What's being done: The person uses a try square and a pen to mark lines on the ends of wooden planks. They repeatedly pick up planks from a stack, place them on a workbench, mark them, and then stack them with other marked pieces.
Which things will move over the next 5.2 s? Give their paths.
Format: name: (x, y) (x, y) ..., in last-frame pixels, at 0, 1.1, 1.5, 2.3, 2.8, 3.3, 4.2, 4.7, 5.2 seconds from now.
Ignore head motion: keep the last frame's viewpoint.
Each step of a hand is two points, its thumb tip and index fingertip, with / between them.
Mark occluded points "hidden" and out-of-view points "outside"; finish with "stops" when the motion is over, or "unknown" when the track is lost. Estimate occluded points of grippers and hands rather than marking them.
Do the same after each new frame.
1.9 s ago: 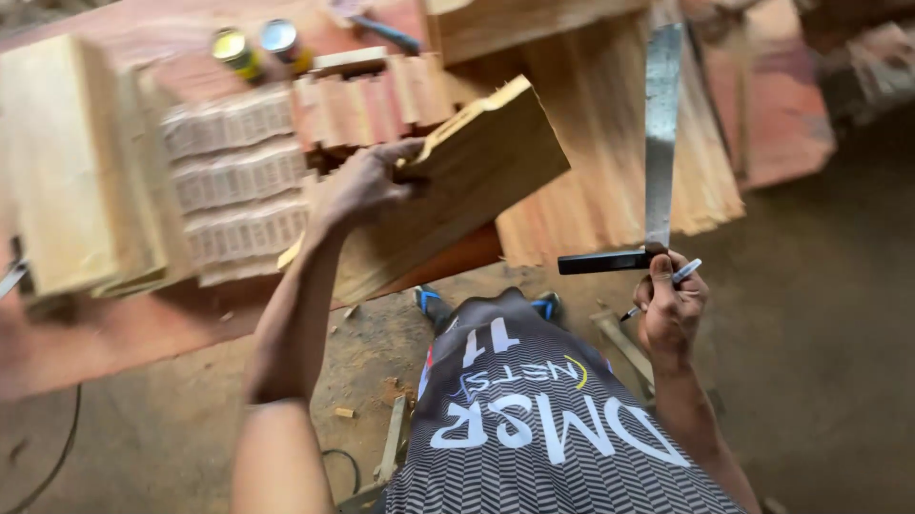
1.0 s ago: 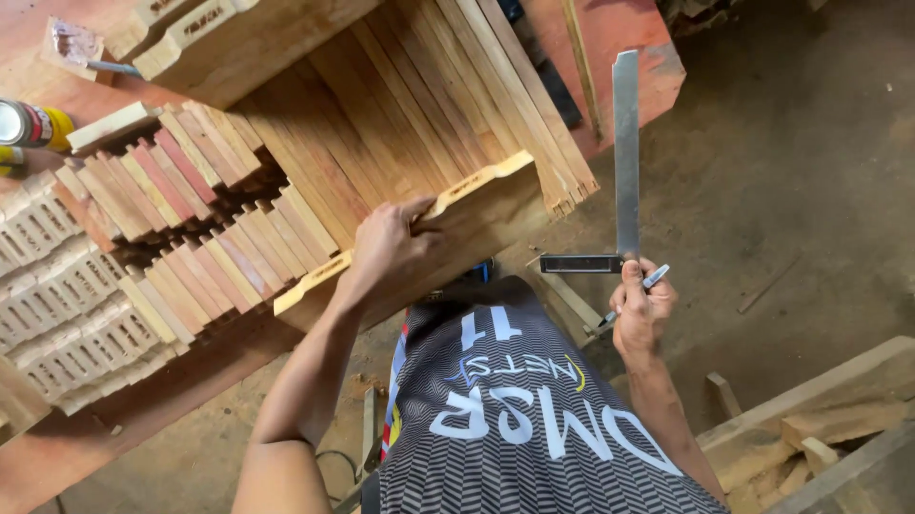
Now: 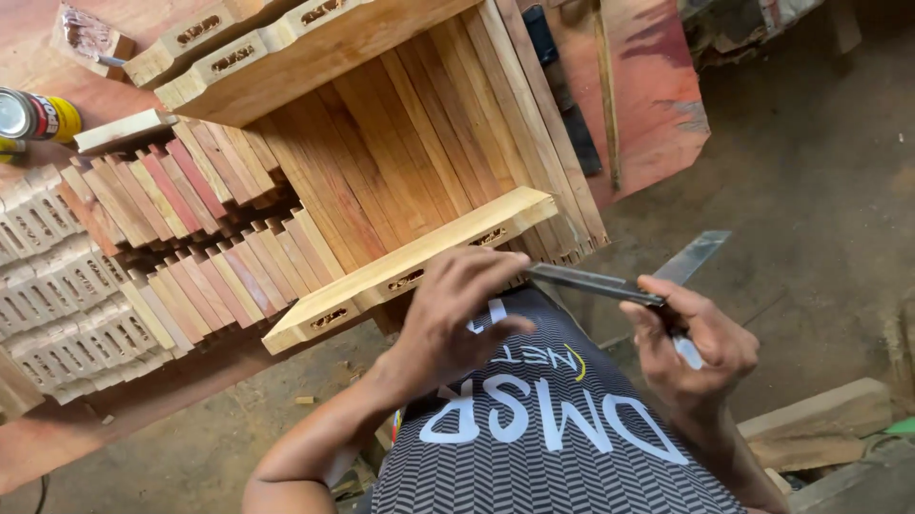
mortised wooden plank: (407, 268) (412, 234) (417, 228) (424, 215) (426, 212) (426, 211) (428, 212) (430, 213) (427, 223)
try square: (650, 286) (489, 146) (491, 142) (488, 134) stops
pen: (685, 348) (571, 236) (578, 236) (579, 231) (579, 231) (577, 224) (578, 216) (598, 201) (602, 212)
left hand: (529, 321)/(520, 253) (500, 257)/(529, 213) (505, 247)/(530, 206) (509, 230)/(532, 203) (510, 228)/(532, 203) (510, 228)/(534, 200) (510, 228)/(534, 202) (510, 231)/(534, 203) (507, 240)/(532, 208)
right hand: (637, 302)/(650, 284) (527, 232)/(536, 230) (536, 234)/(544, 235) (535, 231)/(540, 234) (534, 230)/(539, 232) (536, 221)/(539, 229) (534, 213)/(538, 221) (577, 202)/(572, 203) (606, 229)/(601, 216)

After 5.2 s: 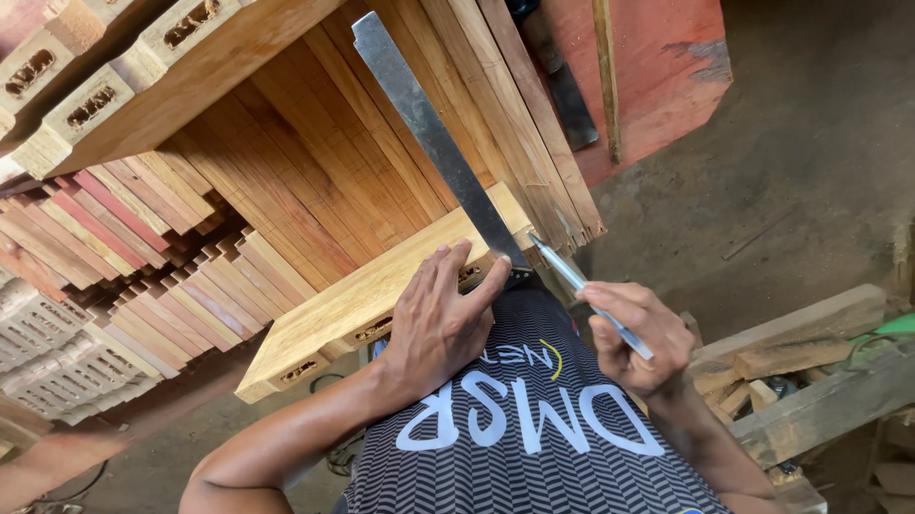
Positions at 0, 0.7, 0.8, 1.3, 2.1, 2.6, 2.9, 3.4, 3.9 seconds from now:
mortised wooden plank: (383, 291) (383, 291) (383, 292) (384, 291) (382, 294) (391, 286) (399, 292) (422, 294) (414, 281)
try square: (450, 163) (450, 164) (450, 162) (451, 162) (454, 169) (603, 209) (746, 266) (688, 306) (651, 270)
pen: (586, 291) (579, 301) (577, 300) (583, 315) (608, 342) (615, 305) (714, 363) (682, 400) (639, 372)
left hand: (480, 295)/(506, 262) (481, 298)/(505, 263) (481, 297)/(505, 262) (481, 298)/(505, 263) (481, 301)/(504, 266) (380, 342)/(378, 294) (382, 355)/(384, 323) (420, 319)/(415, 285) (457, 293)/(440, 256)
right hand: (590, 319)/(584, 293) (583, 323)/(570, 300) (581, 323)/(569, 300) (584, 334)/(568, 313) (588, 323)/(574, 313) (598, 284)/(582, 311) (707, 329)/(689, 346) (675, 365)/(662, 367) (636, 338)/(623, 341)

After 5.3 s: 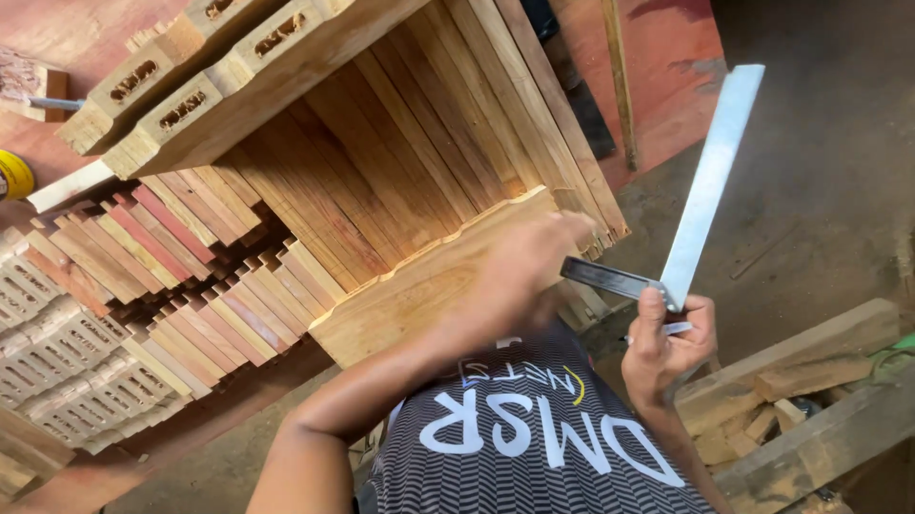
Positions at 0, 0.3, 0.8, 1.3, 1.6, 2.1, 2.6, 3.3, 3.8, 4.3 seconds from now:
try square: (693, 228) (591, 268) (530, 224) (537, 223) (538, 220) (543, 214) stops
pen: (669, 330) (695, 313) (598, 294) (610, 283) (675, 245) (658, 229) (591, 219) stops
left hand: (569, 272)/(578, 219) (553, 278)/(573, 265) (487, 210)/(476, 188) (486, 215)/(485, 188) (490, 215)/(484, 185) (494, 208)/(488, 184) stops
right hand: (653, 290)/(655, 303) (621, 309)/(665, 273) (573, 286)/(576, 282) (587, 278)/(589, 273) (674, 237)/(660, 234) (659, 239)/(651, 224) (600, 236)/(591, 218) (593, 235)/(584, 217) stops

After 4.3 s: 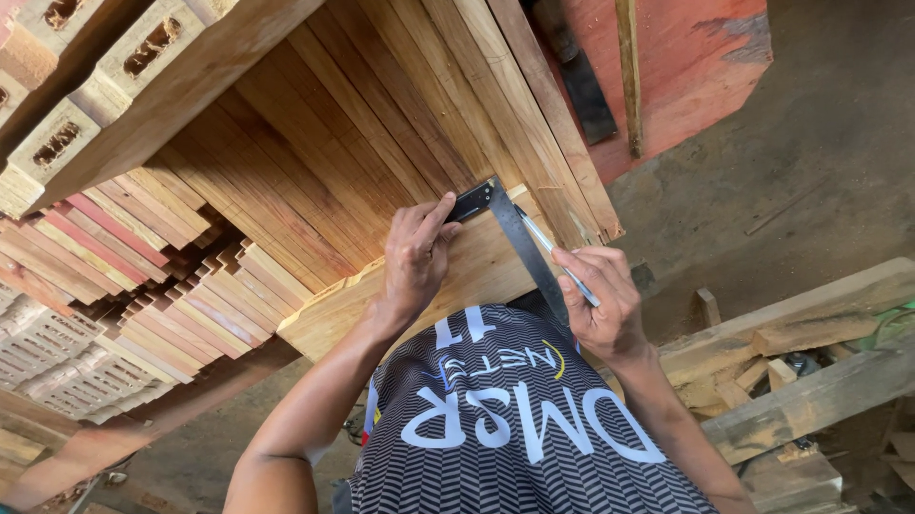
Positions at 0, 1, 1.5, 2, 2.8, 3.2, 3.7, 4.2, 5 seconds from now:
mortised wooden plank: (429, 280) (429, 280) (429, 280) (429, 280) (429, 280) (408, 332) (408, 308) (392, 284) (395, 283)
try square: (516, 231) (515, 234) (668, 333) (751, 351) (752, 383) (760, 367) (893, 437) (781, 430) (698, 395)
pen: (558, 257) (610, 305) (650, 378) (721, 379) (738, 404) (781, 432) (825, 476) (754, 467) (676, 462)
left hand: (460, 225)/(453, 198) (458, 228)/(447, 201) (559, 481)/(557, 434) outside (358, 456)/(376, 416) (336, 474)/(350, 434) (383, 340)/(366, 352) (526, 256)/(506, 251) (437, 380)/(429, 291)
right hand: (562, 275)/(554, 253) (608, 319)/(600, 298) (619, 362)/(625, 325) (693, 377)/(691, 354) (714, 401)/(702, 382) (767, 417)/(758, 391) (872, 486)/(836, 423) (743, 459)/(738, 431) (697, 448)/(677, 426)

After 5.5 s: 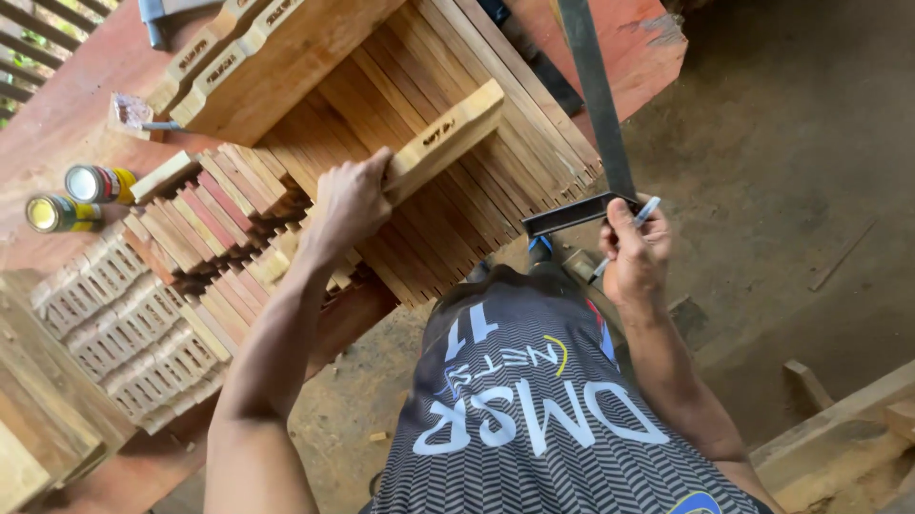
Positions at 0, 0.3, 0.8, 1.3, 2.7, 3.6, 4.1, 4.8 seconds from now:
mortised wooden plank: (379, 186) (389, 218) (405, 224) (411, 221) (412, 218) (394, 234) stops
try square: (606, 136) (493, 115) (454, 96) (461, 91) (462, 88) (451, 93) stops
pen: (629, 234) (563, 200) (527, 174) (538, 166) (591, 125) (539, 135) (548, 140) (542, 150)
left hand: (389, 201)/(388, 182) (401, 233)/(401, 204) (486, 213)/(492, 134) (485, 203)/(502, 142) (492, 193)/(503, 142) (483, 190)/(492, 138) stops
right hand: (615, 196)/(617, 202) (535, 185)/(537, 188) (494, 166)/(495, 168) (503, 158)/(500, 163) (578, 119)/(559, 136) (544, 144)/(528, 136) (551, 142)/(537, 139) (547, 154)/(534, 153)

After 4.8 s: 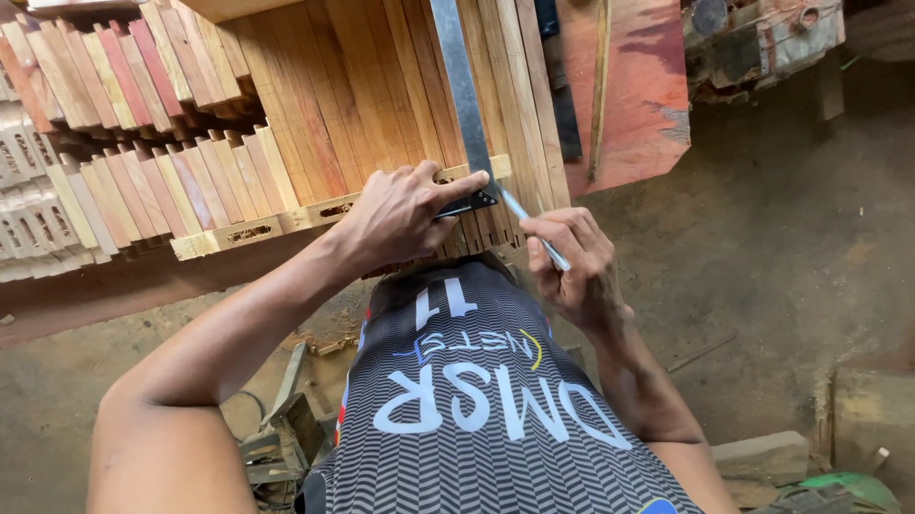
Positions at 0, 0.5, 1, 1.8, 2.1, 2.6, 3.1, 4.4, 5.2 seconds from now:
mortised wooden plank: (340, 211) (342, 207) (343, 196) (340, 177) (341, 206) (344, 29) outside outside outside
try square: (467, 114) (472, 108) (702, 111) (719, 128) (692, 124) (704, 130) (701, 142) (481, 137) (481, 137)
pen: (532, 227) (511, 198) (667, 238) (675, 226) (658, 216) (662, 224) (656, 237) (545, 145) outside
left hand: (451, 218)/(484, 173) (450, 222)/(474, 155) (318, 202)/(301, 207) (316, 191)/(288, 163) (316, 213)/(315, 194) (319, 25)/(311, 6) outside (193, 105)/(133, 92) outside
right hand: (535, 235)/(523, 224) (487, 194)/(488, 215) (679, 196)/(671, 216) (698, 186)/(691, 194) (677, 176)/(673, 185) (682, 184)/(679, 197) (678, 196)/(673, 207) (520, 152)/(532, 157) outside

